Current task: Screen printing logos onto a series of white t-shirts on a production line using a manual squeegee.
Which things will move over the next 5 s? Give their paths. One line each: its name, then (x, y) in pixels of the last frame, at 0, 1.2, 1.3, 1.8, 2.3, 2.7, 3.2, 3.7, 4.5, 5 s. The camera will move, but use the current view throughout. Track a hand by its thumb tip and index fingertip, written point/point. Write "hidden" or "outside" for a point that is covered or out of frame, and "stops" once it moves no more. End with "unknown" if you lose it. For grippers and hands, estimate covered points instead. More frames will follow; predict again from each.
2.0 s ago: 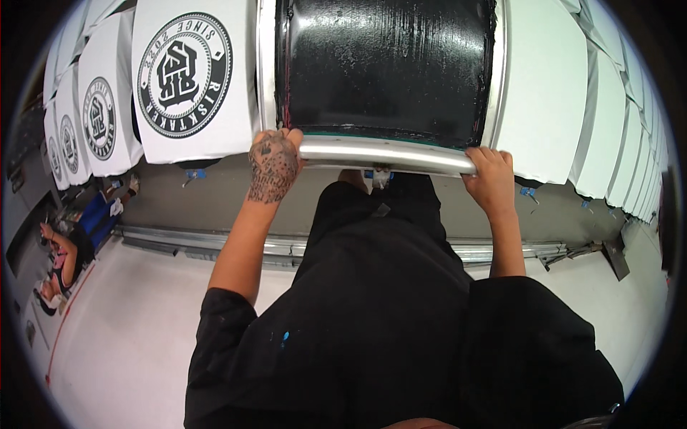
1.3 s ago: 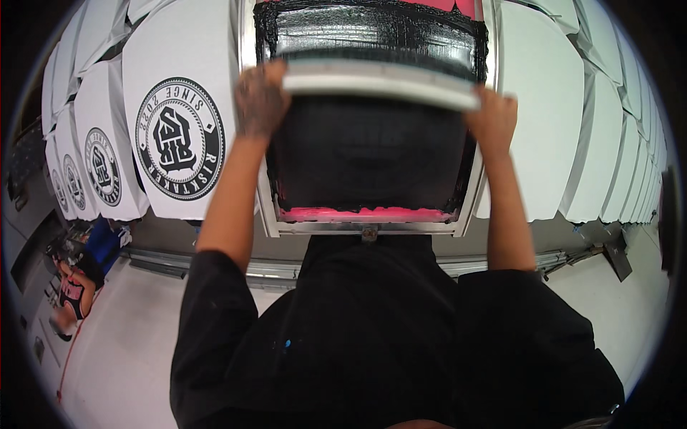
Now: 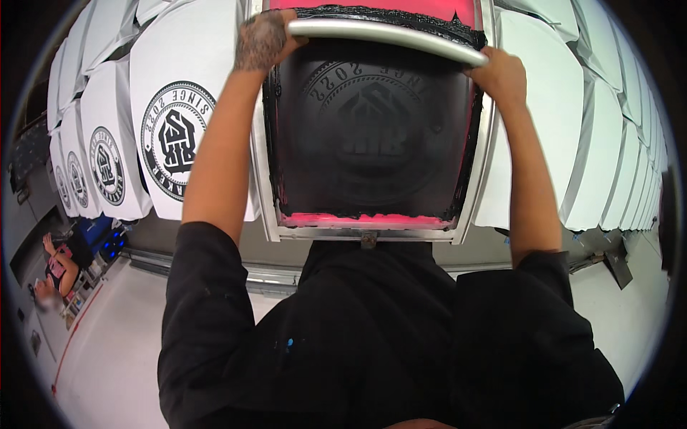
aluminum squeegee with green blade: (386, 34) (371, 56) (366, 104) (374, 181) (386, 52) (374, 157) (371, 225) (375, 204) (374, 228) (383, 179)
left hand: (305, 42)/(294, 22) (374, 252)/(360, 254) (375, 243)/(361, 246) (379, 237)/(366, 242) (338, 172)/(323, 168) (295, 160)/(284, 146) (299, 222)/(299, 208) (293, 205)/(292, 194) (295, 232)/(296, 220) (301, 176)/(301, 168)
right hand: (473, 70)/(480, 59) (424, 81)/(420, 69) (425, 125)/(412, 109) (420, 202)/(412, 182) (425, 72)/(413, 54) (440, 178)/(441, 155) (449, 229)/(450, 219) (454, 207)/(453, 200) (452, 232)/(452, 225) (464, 191)/(463, 183)

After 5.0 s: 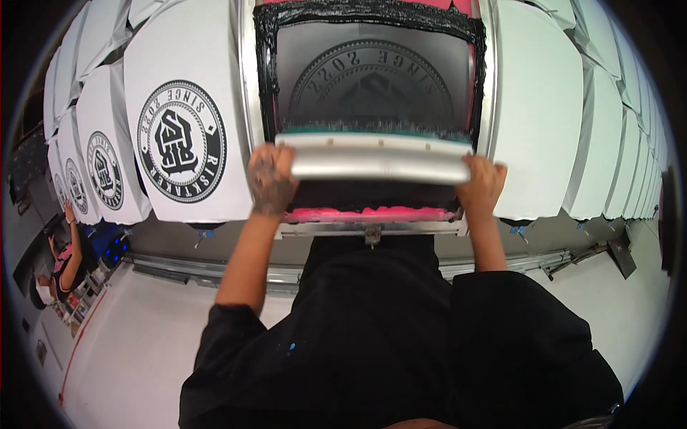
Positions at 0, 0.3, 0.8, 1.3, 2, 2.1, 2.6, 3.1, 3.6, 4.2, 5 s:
aluminum squeegee with green blade: (380, 158) (358, 6) outside outside (355, 185) (358, 141) (462, 97) (480, 115) (478, 108) (382, 7) (375, 192)
aluminum-framed pink printing screen with black ink: (374, 101) (374, 101) (374, 101) (351, 99) (348, 76) (352, 82) (349, 82) (362, 79) (363, 87) stops
left hand: (292, 160)/(291, 150) (277, 23)/(260, 13) outside (348, 254)/(338, 254) (361, 220)/(351, 217) (345, 210)/(334, 212) (232, 178)/(237, 192) (240, 158)/(247, 168) (260, 175)/(263, 181) (367, 235)/(364, 231) (360, 226)/(333, 210)
right hand: (468, 169)/(466, 160) (465, 37)/(472, 23) (456, 1)/outside (395, 11)/outside (398, 202)/(388, 185) (409, 175)/(410, 152) (468, 105)/(457, 108) (489, 125)/(480, 124) (483, 119)/(475, 120) (412, 30)/(414, 15) (414, 203)/(402, 184)

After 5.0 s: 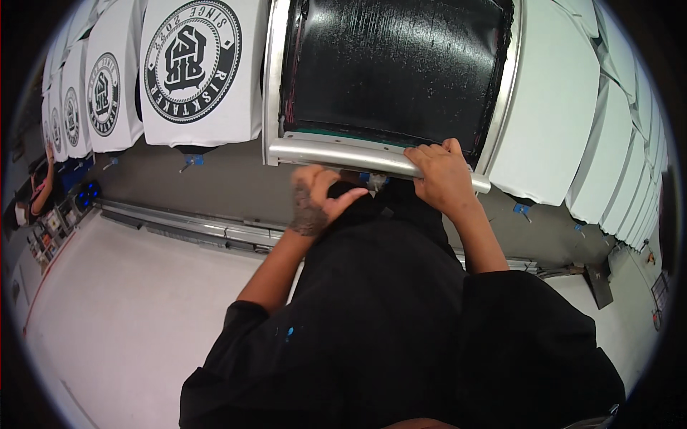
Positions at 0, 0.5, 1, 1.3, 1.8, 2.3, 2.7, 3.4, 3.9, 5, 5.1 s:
aluminum squeegee with green blade: (381, 158) (378, 173) (396, 58) outside (375, 172) (401, 9) outside outside (378, 151) (391, 68) (392, 88)
left hand: (360, 191)/(335, 170) (298, 170)/(299, 155) (301, 52)/(306, 29) outside (293, 171)/(292, 156) outside outside (370, 208)/(360, 212) (381, 182)/(370, 181) (307, 63)/(306, 37) (295, 87)/(293, 66)
right hand: (419, 176)/(410, 154) (456, 192)/(456, 181) (487, 93)/(486, 83) (475, 22)/(488, 15) (455, 185)/(456, 179) (494, 45)/(493, 38) (496, 4)/outside outside (427, 174)/(417, 159) (463, 99)/(455, 72) (482, 124)/(483, 95)

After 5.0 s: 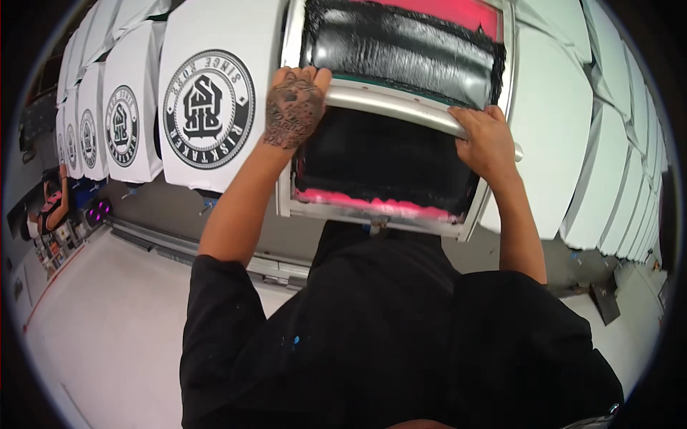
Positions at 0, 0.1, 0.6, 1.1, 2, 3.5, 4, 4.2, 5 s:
aluminum squeegee with green blade: (399, 107) (400, 127) (378, 199) (383, 204) (388, 163) (418, 0) (439, 32) (387, 109) (492, 110)
aluminum-framed pink printing screen with black ink: (395, 99) (395, 99) (395, 99) (395, 99) (395, 99) (395, 99) (395, 95) (387, 91) (382, 94)
left hand: (325, 101)/(324, 77) (314, 125)/(314, 106) (305, 195)/(302, 183) (311, 200)/(311, 187) (293, 150)/(294, 136) (346, 70)/(335, 67) (383, 233)/(372, 232) (384, 224)/(371, 223) (261, 149)/(264, 156)
right hand: (464, 133)/(457, 109) (481, 155)/(482, 129) (456, 214)/(457, 203) (460, 215)/(460, 207) (481, 184)/(479, 169) (477, 29)/(488, 16) (446, 47)/(450, 28) (445, 131)/(440, 117) (494, 122)/(489, 125)

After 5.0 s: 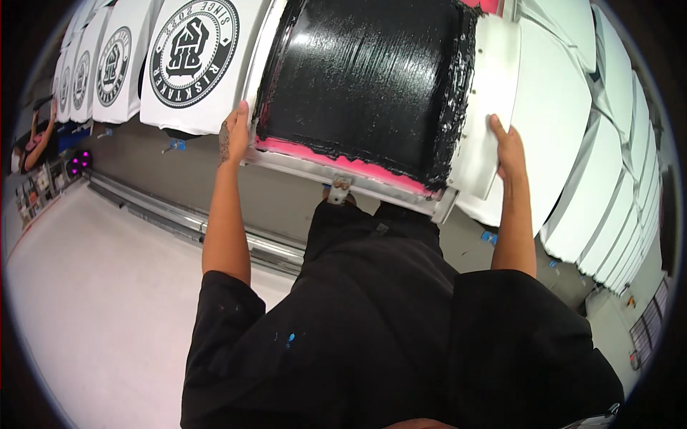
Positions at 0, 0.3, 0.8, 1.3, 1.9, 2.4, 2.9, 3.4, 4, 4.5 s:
aluminum squeegee with green blade: (489, 103) (496, 113) (558, 167) (495, 136) (490, 93) (424, 23) (366, 161) (363, 168) (418, 28) (360, 171)
aluminum-framed pink printing screen with black ink: (376, 66) (374, 76) (431, 76) (398, 74) (392, 60) (402, 68) (396, 61) stops
left hand: (240, 102)/(243, 114) (256, 113)/(252, 124) (303, 107)/(300, 108) (267, 113)/(263, 121) (294, 164)/(286, 153) (356, 207)/(355, 205) (326, 189)/(304, 169) (282, 150)/(283, 137) (331, 4)/outside (269, 149)/(272, 135)
right hand: (490, 114)/(484, 119) (503, 124)/(493, 125) (546, 184)/(531, 173) (496, 150)/(488, 145) (490, 115)/(488, 116) (451, 49)/(447, 32) (405, 188)/(398, 165) (440, 204)/(444, 192) (497, 82)/(503, 71) (444, 205)/(447, 191)

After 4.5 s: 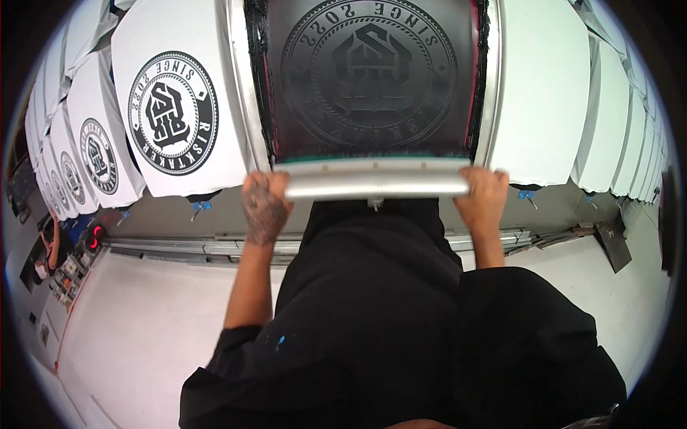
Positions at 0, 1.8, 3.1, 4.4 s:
aluminum squeegee with green blade: (376, 180) outside (363, 28) (373, 194)
left hand: (284, 187)/(282, 175) (377, 216)/(371, 219) (296, 90)/(263, 64) (294, 201)/(290, 191)
right hand: (463, 184)/(463, 172) outside (411, 50)/(400, 32) (452, 194)/(453, 189)

